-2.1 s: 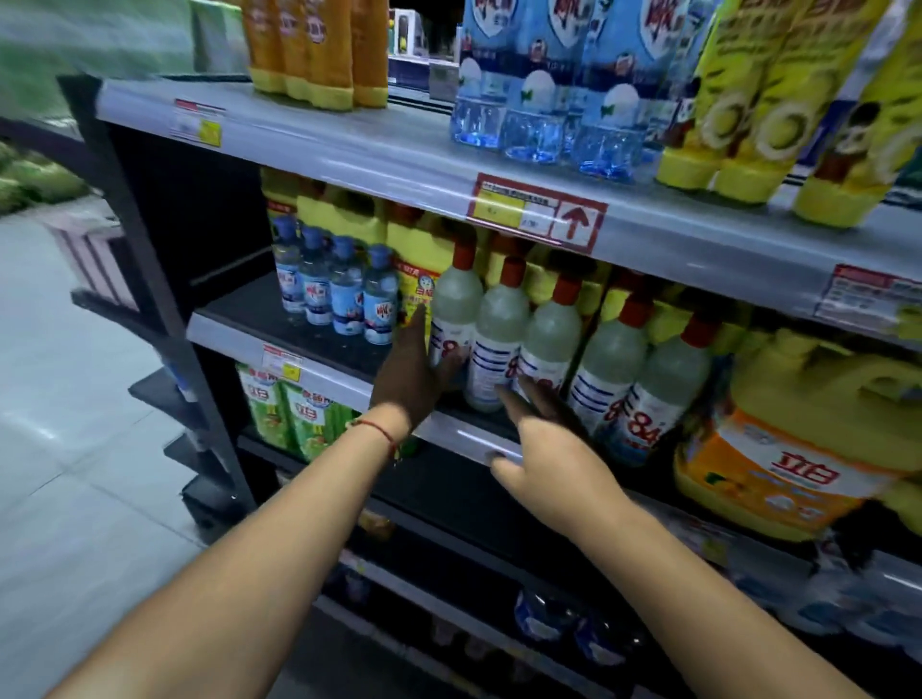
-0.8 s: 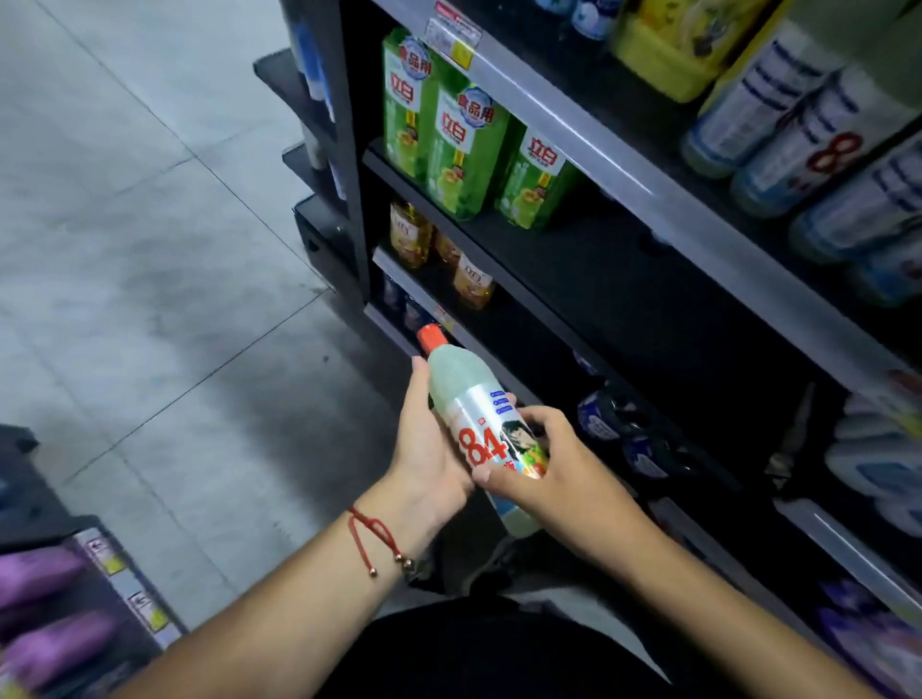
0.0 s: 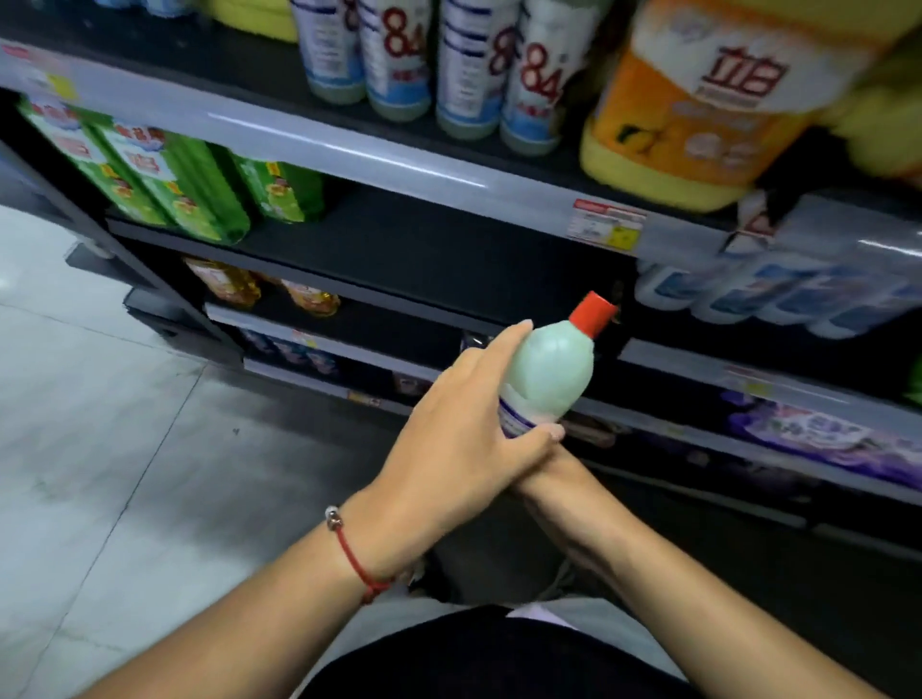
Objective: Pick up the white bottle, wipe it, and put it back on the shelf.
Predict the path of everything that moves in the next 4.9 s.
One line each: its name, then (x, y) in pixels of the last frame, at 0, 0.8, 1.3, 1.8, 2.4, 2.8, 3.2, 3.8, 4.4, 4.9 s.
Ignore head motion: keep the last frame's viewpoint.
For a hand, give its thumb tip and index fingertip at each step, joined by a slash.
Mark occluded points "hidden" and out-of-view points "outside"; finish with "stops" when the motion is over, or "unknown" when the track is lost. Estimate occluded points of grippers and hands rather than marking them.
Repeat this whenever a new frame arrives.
white 84 disinfectant bottle with red cap: (539, 383) outside outside outside outside stops
white 84 disinfectant bottle with red cap: (329, 29) (329, 29) (329, 29) (329, 29) (329, 29) (329, 29) (329, 29) outside (136, 239) (434, 598)
left hand: (561, 428)/(533, 313) outside outside outside (736, 400)/(694, 321) (422, 353)/(381, 272) (317, 172)/(273, 104) (327, 60)/(304, 15) outside/(187, 198) (453, 438)/(494, 511)
right hand: (474, 464)/(457, 407) outside outside outside (827, 445)/(851, 329) (475, 378)/(493, 247) (358, 254)/(384, 152) (328, 153)/(330, 81) (146, 386)/(204, 325) outside/(439, 645)

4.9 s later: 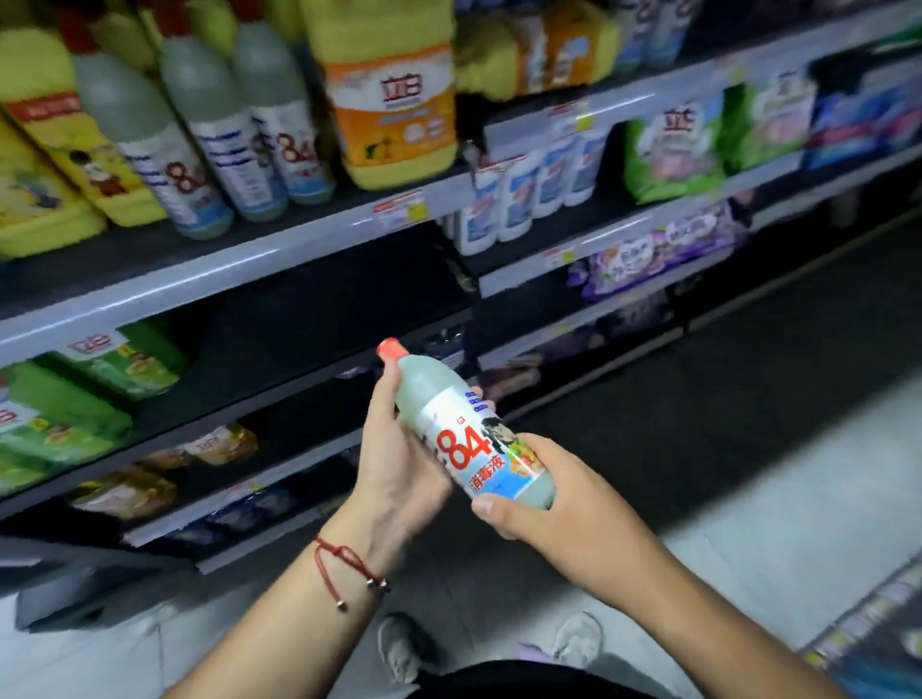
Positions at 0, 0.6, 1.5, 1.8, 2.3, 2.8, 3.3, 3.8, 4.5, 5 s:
white 84 disinfectant bottle with red cap: (461, 429) outside (829, 77) outside outside outside stops
white 84 disinfectant bottle with red cap: (148, 137) (148, 137) (148, 137) (148, 137) (148, 137) (148, 137) (148, 137) (148, 137) (146, 132) (102, 182)
left hand: (405, 351)/(463, 384) outside (776, 84)/(750, 47) (694, 102)/(678, 56) (677, 126)/(657, 70) (657, 145)/(621, 104) (516, 242)/(449, 230) (380, 303)/(315, 273) (214, 189)/(158, 157) (191, 243)/(147, 201)
right hand: (476, 507)/(489, 464) (808, 412)/(774, 393) (826, 100)/(795, 121) (770, 13)/(759, 23) (701, 19)/outside (717, 97)/(699, 47) (562, 211)/(522, 154) (423, 263)/(377, 201) (272, 259)/(250, 211) (202, 315)/(199, 202)

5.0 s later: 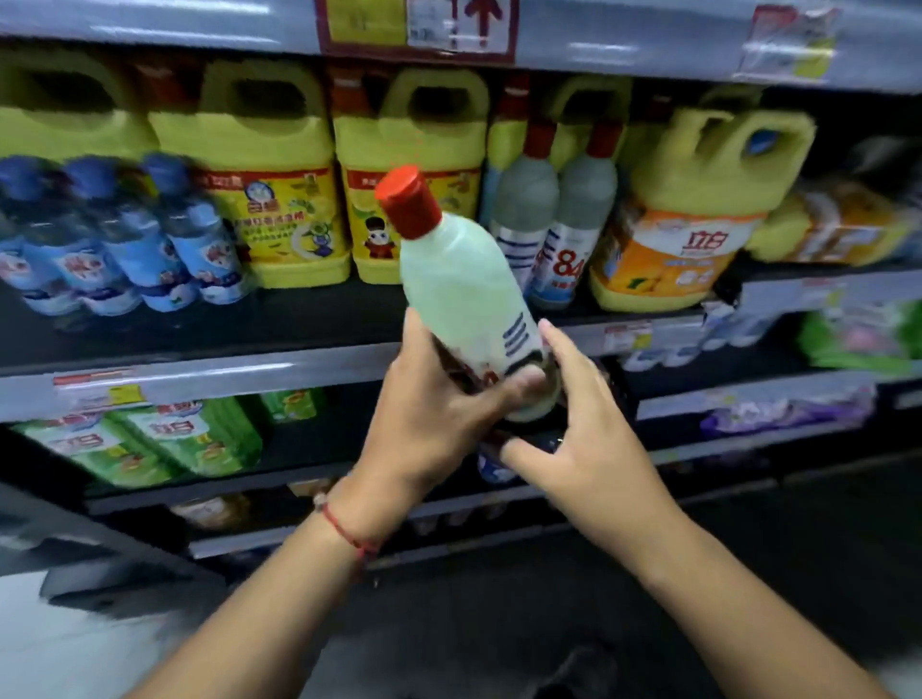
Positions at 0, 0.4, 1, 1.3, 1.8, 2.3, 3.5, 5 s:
white 84 disinfectant bottle with red cap: (468, 295) (576, 535) outside outside outside outside outside hidden
left hand: (532, 378)/(473, 308) (518, 441)/(586, 493) outside/(883, 647) outside outside outside outside (864, 418)/(804, 380)
right hand: (500, 443)/(530, 327) (563, 616)/(598, 550) outside outside outside outside outside (912, 432)/(876, 358)

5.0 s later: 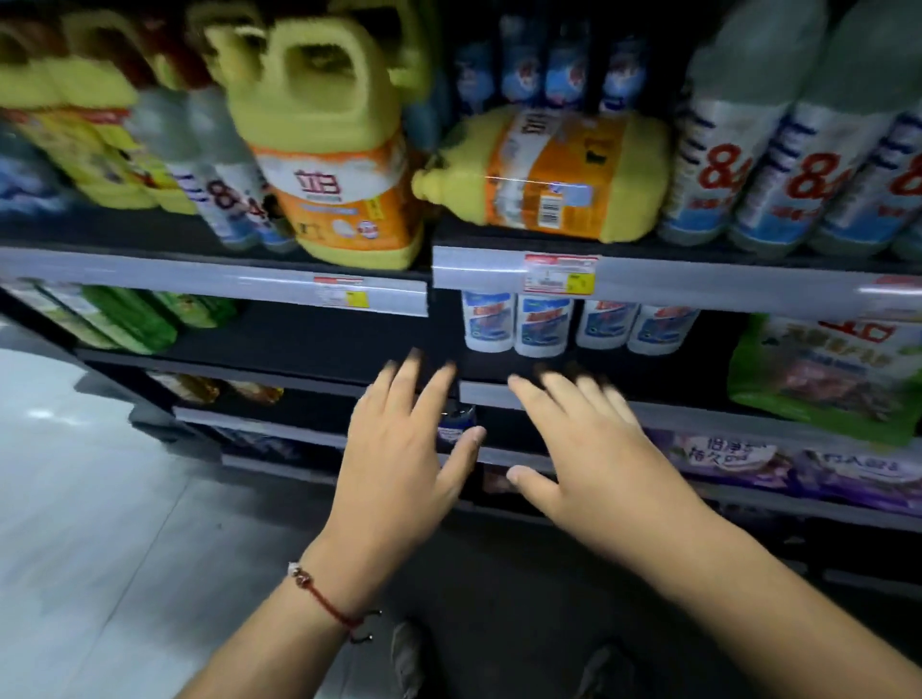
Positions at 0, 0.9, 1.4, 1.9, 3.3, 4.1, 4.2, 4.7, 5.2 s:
white 84 disinfectant bottle with red cap: (187, 159) (163, 151) outside (79, 515) (448, 500) outside outside outside outside
left hand: (476, 426)/(447, 367) (228, 216)/(196, 171) (113, 374)/(104, 314) (137, 450)/(199, 462) (453, 533)/(464, 451) outside outside outside (877, 384)/(846, 283)
right hand: (501, 456)/(508, 355) (194, 326)/(227, 258) (106, 404)/(106, 298) (128, 587)/(181, 503) (454, 590)/(510, 509) outside outside outside outside

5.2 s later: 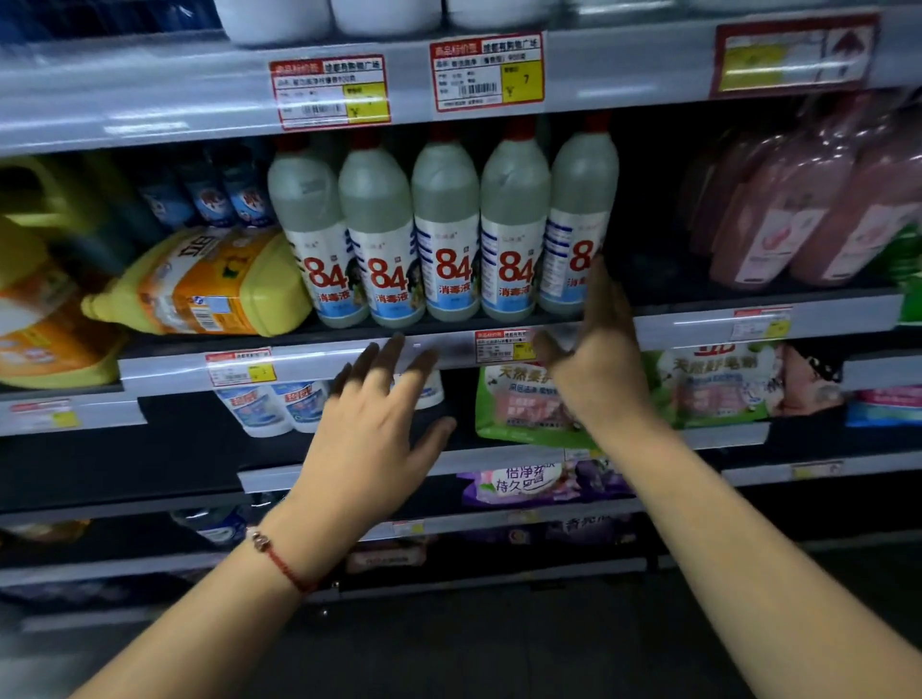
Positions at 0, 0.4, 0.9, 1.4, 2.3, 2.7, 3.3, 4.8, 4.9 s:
white 84 disinfectant bottle with red cap: outside outside outside outside outside outside outside (613, 589) (624, 543)
left hand: (451, 421)/(427, 347) (317, 467)/(299, 414) outside outside outside outside outside/(189, 644) (626, 579)/(623, 501) (628, 523)/(631, 453)
right hand: (525, 329)/(589, 256) (356, 480)/(349, 391) outside outside outside outside outside (569, 658)/(638, 594) (574, 602)/(622, 548)

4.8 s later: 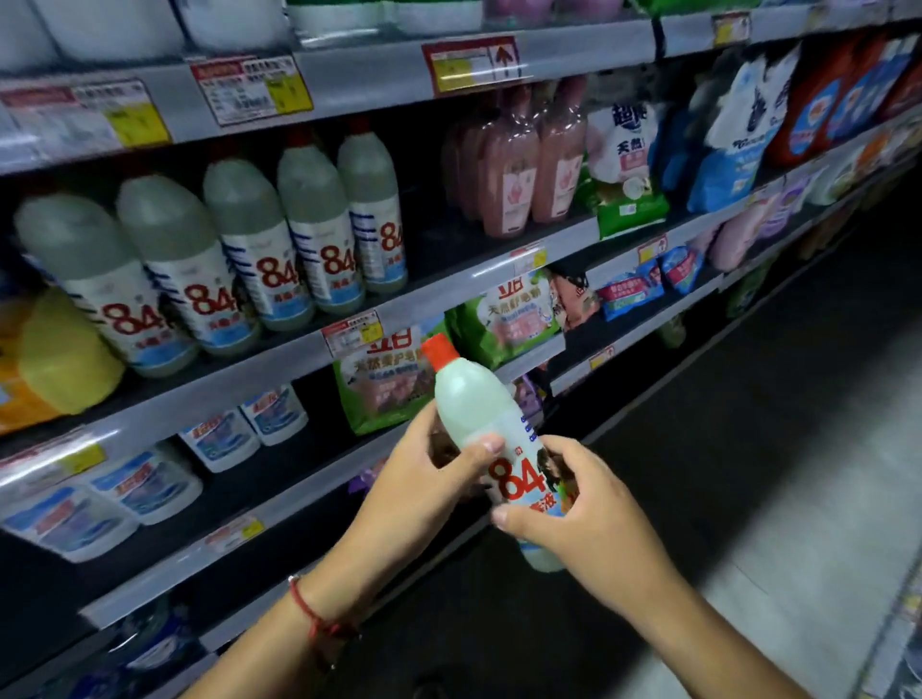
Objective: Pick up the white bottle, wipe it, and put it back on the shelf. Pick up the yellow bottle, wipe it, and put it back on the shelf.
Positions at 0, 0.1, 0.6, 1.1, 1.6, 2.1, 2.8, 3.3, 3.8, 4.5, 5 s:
white 84 disinfectant bottle with red cap: (500, 450) (495, 416) (483, 226) (421, 195) (422, 210) stops
yellow detergent jug with orange label: (43, 360) (43, 360) (43, 360) (43, 360) (43, 360) (43, 360) (43, 360) outside outside outside (39, 532)
left hand: (504, 435)/(485, 394) (492, 400)/(477, 359) (428, 341)/(406, 298) (410, 353)/(372, 296) (356, 396)/(297, 343) (20, 656)/outside outside outside outside outside outside
right hand: (492, 514)/(518, 451) (481, 477)/(497, 432) (469, 265)/(470, 263) (412, 241)/(418, 219) (415, 329)/(403, 264) (110, 564)/(55, 451) outside/(41, 370) (18, 404)/(16, 428) outside/(37, 406) (31, 446)/(53, 446) (128, 412)/(81, 479)

